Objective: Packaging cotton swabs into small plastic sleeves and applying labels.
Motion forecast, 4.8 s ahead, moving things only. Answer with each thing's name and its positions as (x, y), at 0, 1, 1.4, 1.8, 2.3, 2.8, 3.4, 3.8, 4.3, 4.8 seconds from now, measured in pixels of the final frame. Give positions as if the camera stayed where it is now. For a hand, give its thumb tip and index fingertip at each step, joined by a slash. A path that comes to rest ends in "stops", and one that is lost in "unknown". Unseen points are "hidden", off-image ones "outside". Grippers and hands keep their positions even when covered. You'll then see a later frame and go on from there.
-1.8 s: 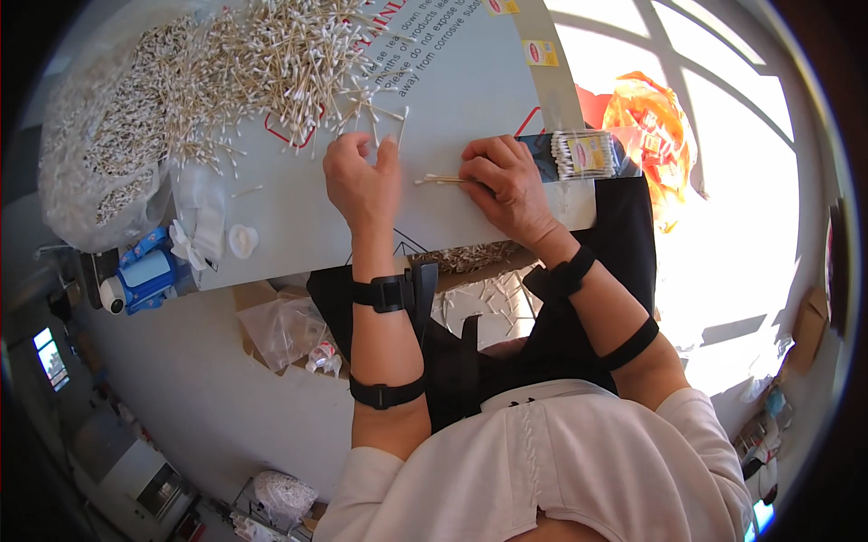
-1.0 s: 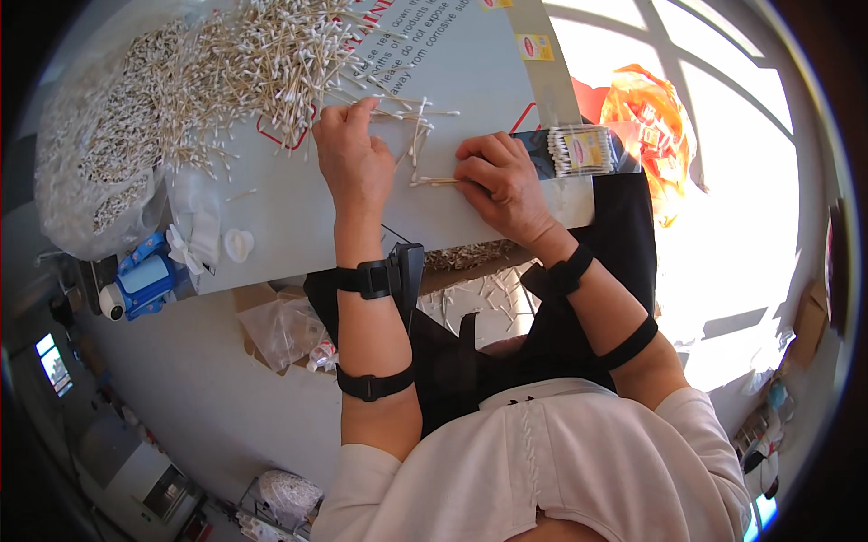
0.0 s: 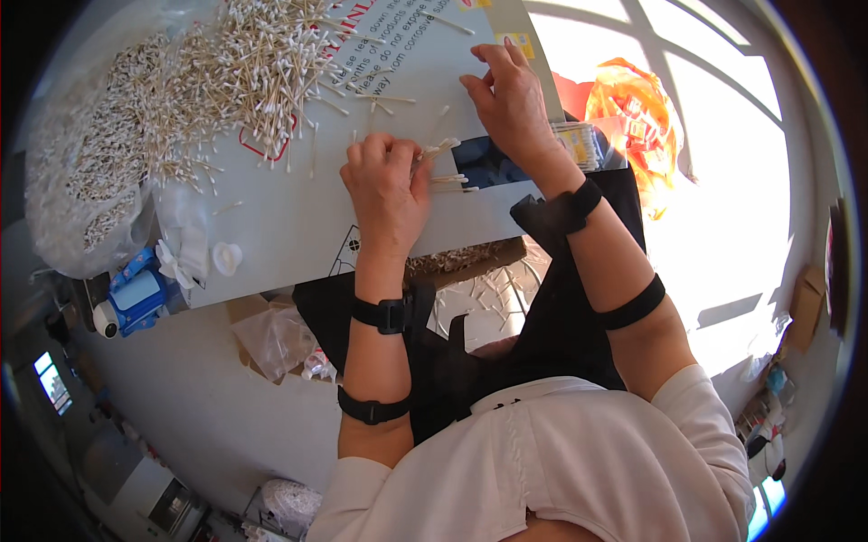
bunch of cotton swabs: (437, 163) (435, 168) (440, 163) (440, 163) (440, 164) (447, 160) (450, 157) (453, 160) stops
left hand: (422, 165)/(418, 154) (449, 195)/(410, 143) (450, 188)/(406, 139) unknown
right hand: (469, 79)/(475, 64) (457, 149)/(459, 140) (485, 154)/(489, 148) (476, 118)/(476, 115) (470, 129)/(464, 104) (476, 147)/(470, 130) (485, 157)/(483, 145) (486, 156)/(486, 146) (472, 148)/(472, 137) (484, 133)/(483, 123)

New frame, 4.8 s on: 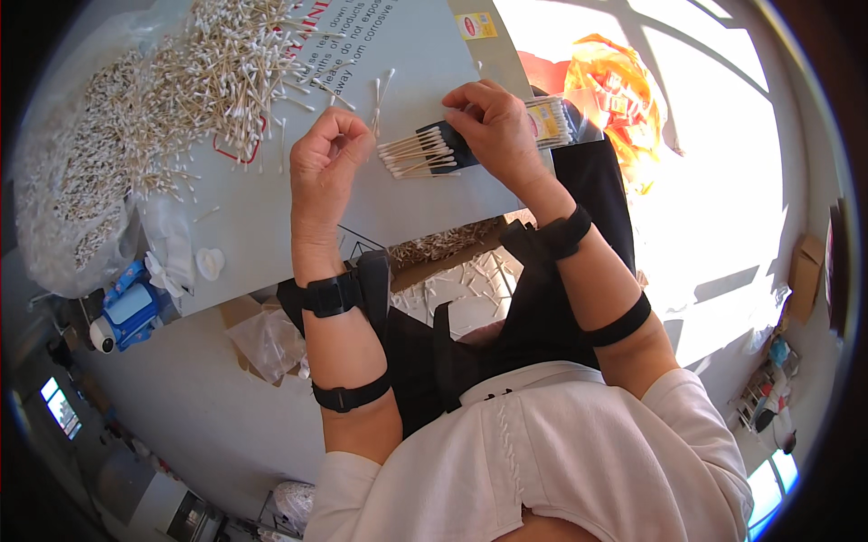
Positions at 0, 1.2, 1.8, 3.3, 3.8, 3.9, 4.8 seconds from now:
bunch of cotton swabs: (416, 152) (414, 151) (415, 148) (415, 150) (422, 149) (423, 149) (440, 148)
left hand: (380, 147)/(369, 148) (393, 168)/(392, 156) (374, 135)/(371, 128) (361, 134)/(348, 107) (382, 129)/(384, 124) (381, 126)/(384, 123) (462, 176)/(412, 118)
right hand: (451, 117)/(450, 107) (443, 152)/(444, 146) (458, 139)/(458, 119) (443, 109)/(434, 81) (450, 106)/(437, 85) (452, 106)/(437, 85) (488, 105)/(476, 88)

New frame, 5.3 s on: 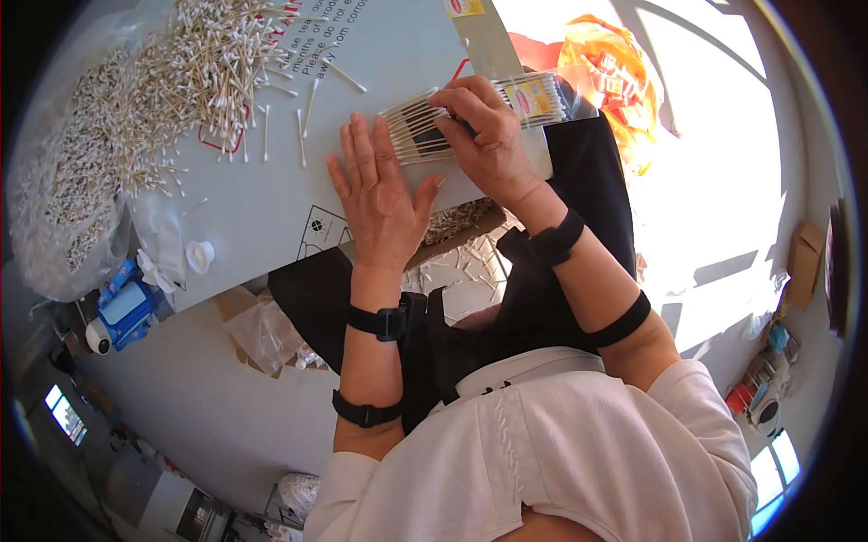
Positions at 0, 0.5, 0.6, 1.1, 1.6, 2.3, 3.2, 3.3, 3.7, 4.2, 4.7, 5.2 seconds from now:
bunch of cotton swabs: (416, 130) (424, 124) (420, 125) (426, 125) (426, 124) (426, 123) (423, 123) (429, 125) (427, 123) (424, 124) (431, 124) (433, 124)
left hand: (439, 175)/(380, 118) (434, 143)/(393, 92) (422, 131)/(369, 90) (386, 111)/(359, 78) (412, 142)/(411, 136) (402, 142)/(399, 135) (354, 138)/(350, 134) (398, 138)/(397, 134) (391, 130)/(391, 114) (383, 100)/(369, 75) (412, 155)/(390, 108) (456, 167)/(406, 108)
right hand: (442, 121)/(431, 104) (452, 84)/(438, 62) (462, 83)/(446, 59) (457, 90)/(446, 67) (460, 122)/(462, 120) (474, 117)/(471, 110) (481, 116)/(485, 113) (483, 110)/(488, 107) (468, 106)/(469, 95) (441, 81)/(433, 56) (486, 127)/(473, 95) (471, 148)/(473, 140)

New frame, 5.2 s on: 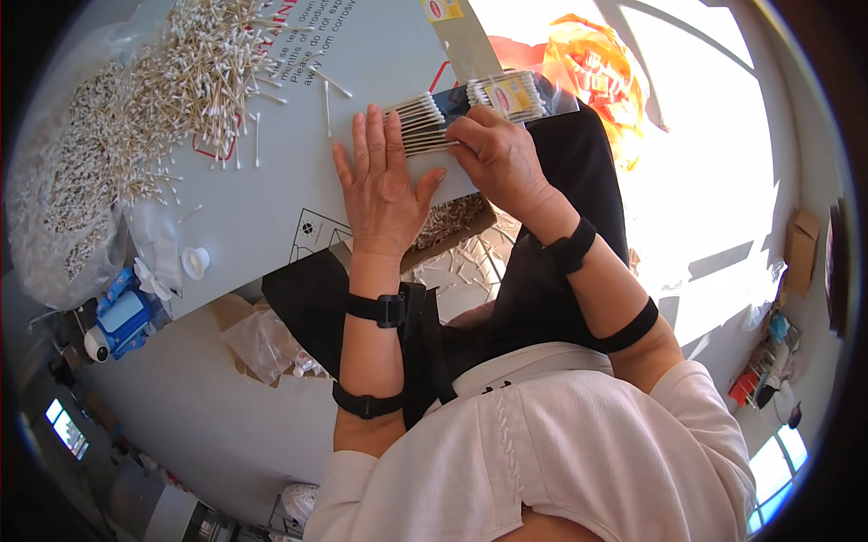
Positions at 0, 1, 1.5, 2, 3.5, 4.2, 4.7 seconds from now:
left hand: (442, 167)/(391, 111) (414, 152)/(374, 115) (388, 130)/(388, 122) (384, 122)/(380, 117) (389, 101)/(371, 70) (384, 114)/(383, 108) (376, 97)/(365, 73)
right hand: (455, 148)/(457, 140) (461, 140)/(465, 132) (435, 116)/(440, 113) (438, 115)/(443, 111) (440, 84)/(432, 60) (445, 74)/(431, 59) (445, 77)/(432, 58)

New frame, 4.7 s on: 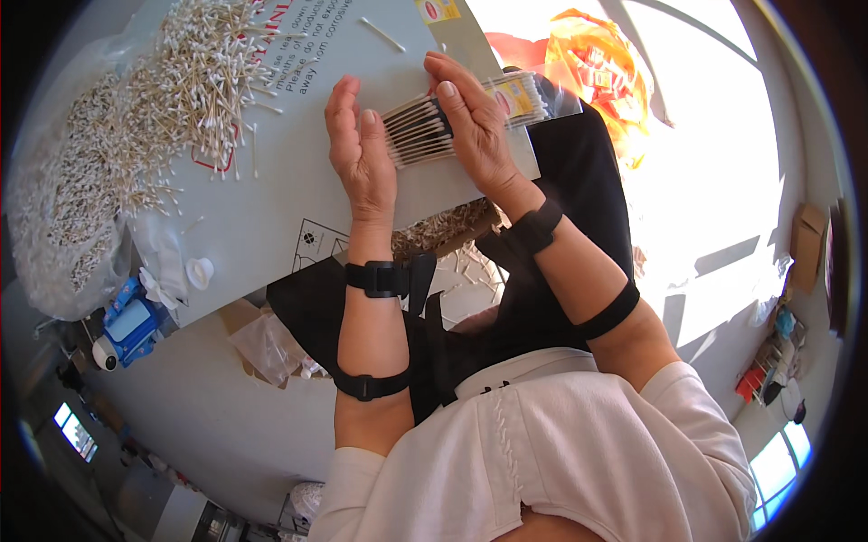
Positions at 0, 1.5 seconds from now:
left hand: (373, 105)/(361, 79) (456, 176)/(405, 114)
right hand: (443, 82)/(429, 62) (463, 151)/(464, 148)

